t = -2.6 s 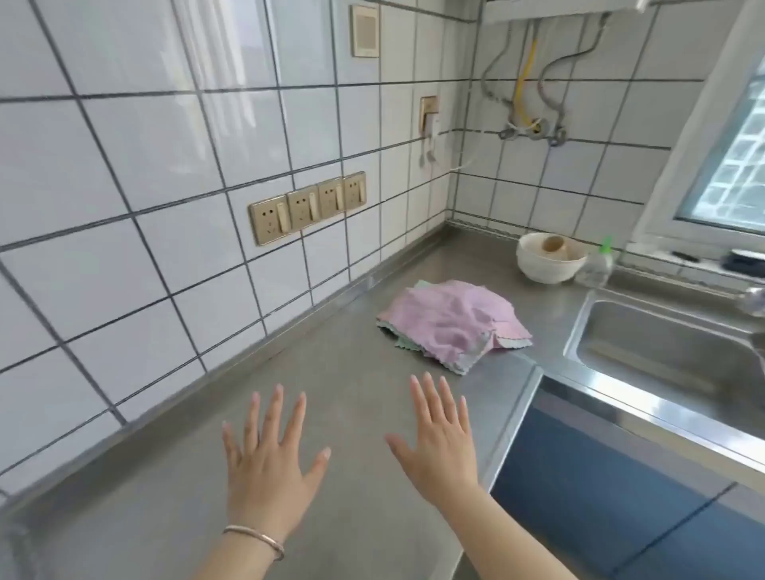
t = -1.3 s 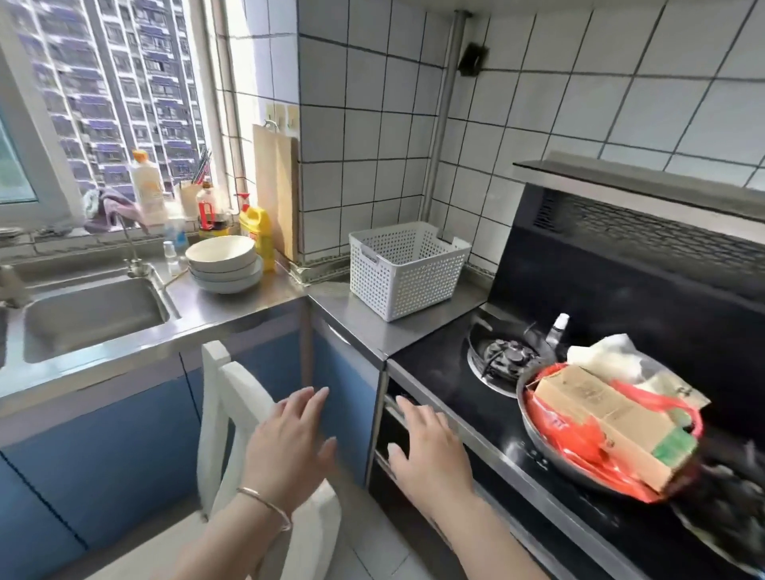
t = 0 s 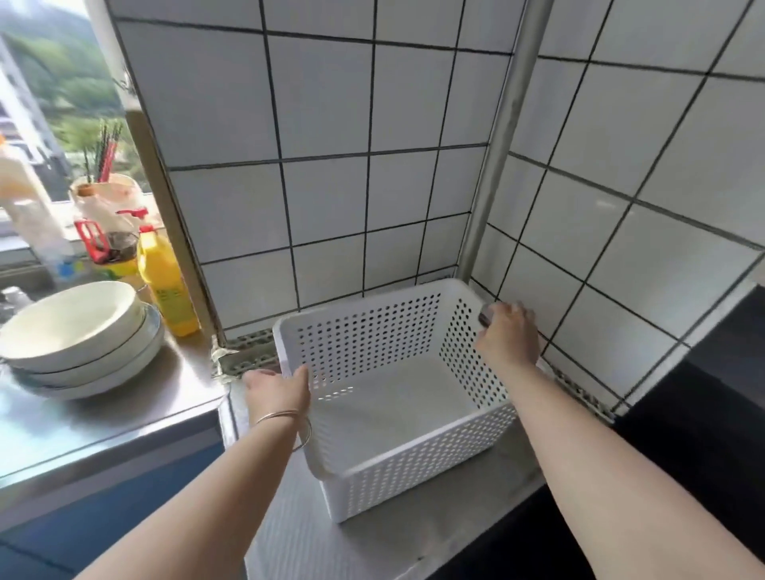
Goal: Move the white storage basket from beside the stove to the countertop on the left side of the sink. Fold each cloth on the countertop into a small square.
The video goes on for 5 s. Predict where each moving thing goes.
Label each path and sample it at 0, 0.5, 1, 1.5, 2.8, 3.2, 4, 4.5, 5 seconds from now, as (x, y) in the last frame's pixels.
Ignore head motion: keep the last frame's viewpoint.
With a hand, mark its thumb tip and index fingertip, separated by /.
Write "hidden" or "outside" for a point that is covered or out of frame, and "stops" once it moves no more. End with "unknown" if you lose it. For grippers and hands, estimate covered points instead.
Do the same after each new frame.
white perforated storage basket: (400, 395) (381, 380) outside hidden hidden hidden hidden hidden hidden
left hand: (301, 366)/(271, 378) (258, 366)/(261, 380) outside unknown
right hand: (487, 327)/(492, 312) (482, 302)/(487, 306) (235, 270)/(273, 283) unknown

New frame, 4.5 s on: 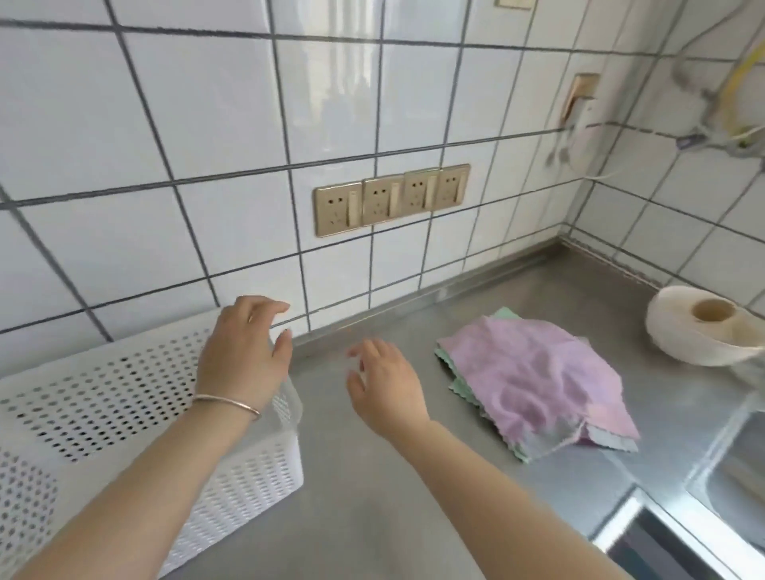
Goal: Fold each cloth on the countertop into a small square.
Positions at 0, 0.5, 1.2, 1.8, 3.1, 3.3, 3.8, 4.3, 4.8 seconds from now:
purple and grey cloth: (532, 377) (560, 370) (574, 341) (499, 372) (480, 505) (468, 496) (454, 493) (451, 499) (469, 498)
left hand: (280, 335)/(281, 312) (514, 450)/(515, 438) (528, 393)/(525, 391) (377, 324)/(375, 323) (375, 533)/(386, 538) (353, 518)/(356, 522) (351, 509)/(344, 524) (470, 538)/(436, 502) (468, 458)/(437, 446)
right hand: (356, 366)/(351, 349) (563, 475)/(549, 443) (602, 401)/(585, 392) (518, 288)/(489, 291) (505, 457)/(506, 466) (486, 438)/(499, 449) (477, 435)/(485, 444) (508, 478)/(508, 453) (501, 482)/(503, 473)

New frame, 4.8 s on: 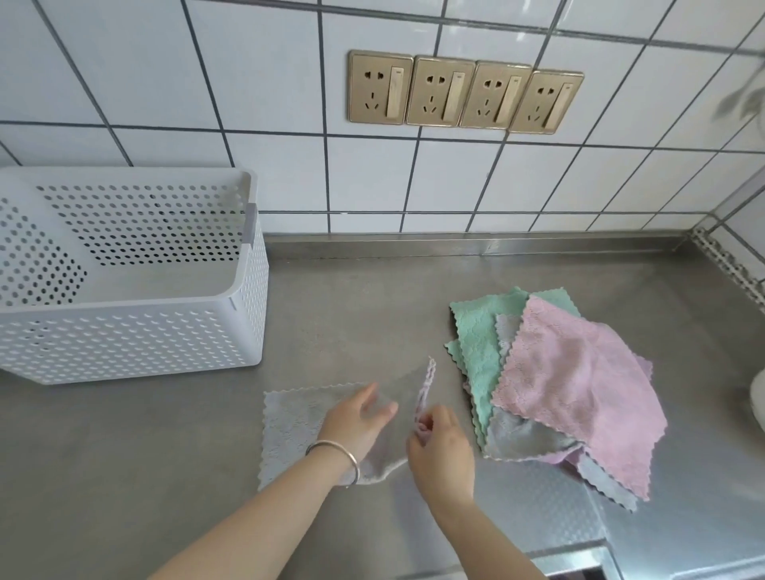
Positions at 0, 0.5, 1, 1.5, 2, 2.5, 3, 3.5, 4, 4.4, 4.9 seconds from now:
purple and grey cloth: (353, 431) (313, 429) (310, 435) (313, 435) (329, 333) (320, 293) (326, 307) stops
pink and green cloth: (582, 389) (582, 389) (582, 389) (582, 389) (582, 389) (582, 389) (579, 379) (578, 330) (457, 276) (375, 262) (361, 458)
left hand: (394, 399)/(376, 377) (291, 401)/(294, 404) (273, 422)/(251, 402) (297, 471)/(282, 427) (320, 348)/(303, 337) (336, 317)/(315, 289) (502, 408)/(515, 373) (548, 293)/(553, 290) (397, 178)/(388, 184) (256, 239)/(287, 226) (243, 504)/(219, 528)
right hand: (422, 437)/(425, 429) (336, 493)/(326, 417) (319, 500)/(319, 430) (317, 480)/(326, 418) (335, 358)/(340, 333) (343, 320)/(338, 292) (535, 415)/(526, 409) (677, 363)/(662, 339) (574, 214)/(574, 225) (489, 236)/(486, 236) (444, 467)/(464, 472)

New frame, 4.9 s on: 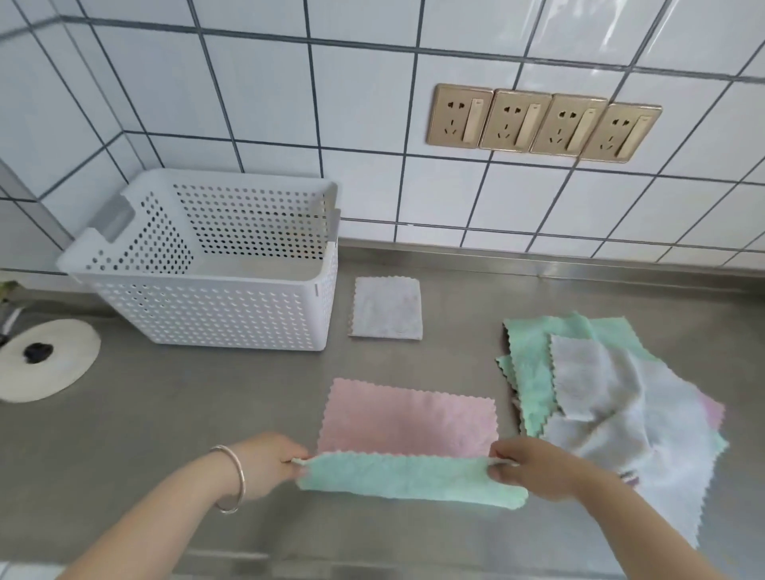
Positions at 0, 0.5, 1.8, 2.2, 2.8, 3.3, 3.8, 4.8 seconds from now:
pink and green cloth: (409, 448) (407, 464) (411, 443) (407, 442) (386, 420) (370, 430) (372, 429) (467, 330)
left hand: (307, 465)/(288, 479) (319, 446)/(326, 458) (349, 401)/(326, 375) (422, 465)/(416, 430) (439, 394)/(438, 407) (347, 410)/(348, 387) (348, 419)/(339, 394) (470, 341)/(456, 320)
right hand: (488, 468)/(509, 474) (485, 460)/(480, 458) (491, 416)/(506, 408) (491, 474)/(506, 465) (427, 434)/(426, 431) (384, 500)/(384, 430) (373, 462)/(388, 422) (477, 338)/(483, 314)

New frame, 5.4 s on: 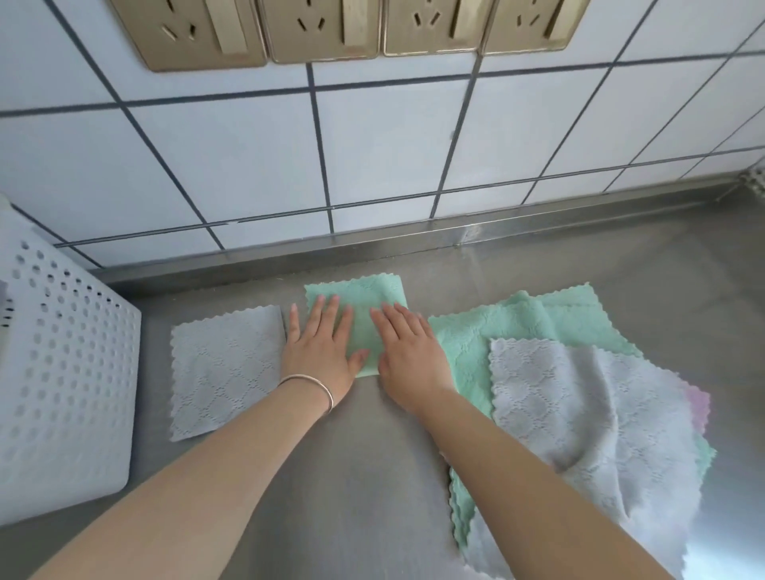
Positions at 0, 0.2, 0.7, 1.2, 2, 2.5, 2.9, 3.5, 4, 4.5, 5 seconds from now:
purple and grey cloth: (592, 437) (592, 437) (569, 444) (588, 418) (291, 403) (281, 525) outside (319, 542) (320, 539) (318, 525) (305, 540)
left hand: (366, 340)/(351, 295) (387, 376)/(394, 336) outside/(503, 552) (561, 514)/(582, 500) outside outside outside (142, 578)/(157, 561) (150, 561)/(149, 572) outside/(313, 560) outside/(338, 540)
right hand: (381, 343)/(375, 305) (466, 421)/(457, 395) (540, 571)/(546, 557) outside/(672, 548) (532, 405)/(481, 392) outside outside (408, 538)/(408, 543) (399, 510)/(408, 541) (408, 562)/(435, 552) outside

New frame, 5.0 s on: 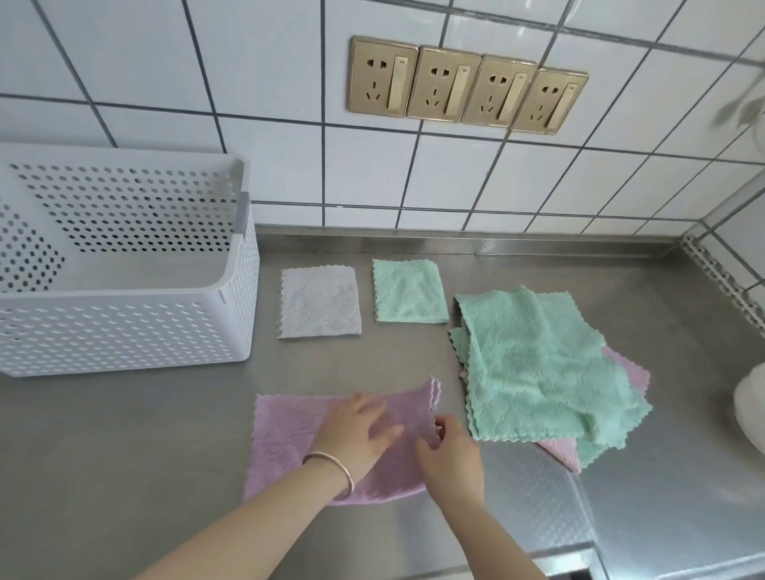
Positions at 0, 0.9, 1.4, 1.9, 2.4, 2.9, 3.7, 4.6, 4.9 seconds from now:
purple and grey cloth: (344, 445) (291, 448) (298, 445) (300, 440) (299, 446) (319, 299) (312, 291) (329, 295) (329, 295)
left hand: (408, 421)/(391, 403) (260, 418)/(248, 437) (285, 445)/(274, 417) (295, 437)/(281, 407) (257, 451)/(249, 464) (294, 307)/(287, 281) (300, 308)/(287, 289) (493, 436)/(494, 410) (496, 432)/(489, 408)
right hand: (426, 439)/(427, 426) (310, 511)/(311, 446) (308, 460)/(322, 417) (300, 459)/(322, 421) (339, 435)/(348, 443) (356, 302)/(358, 314) (347, 298)/(359, 298) (503, 453)/(507, 437) (514, 419)/(513, 427)

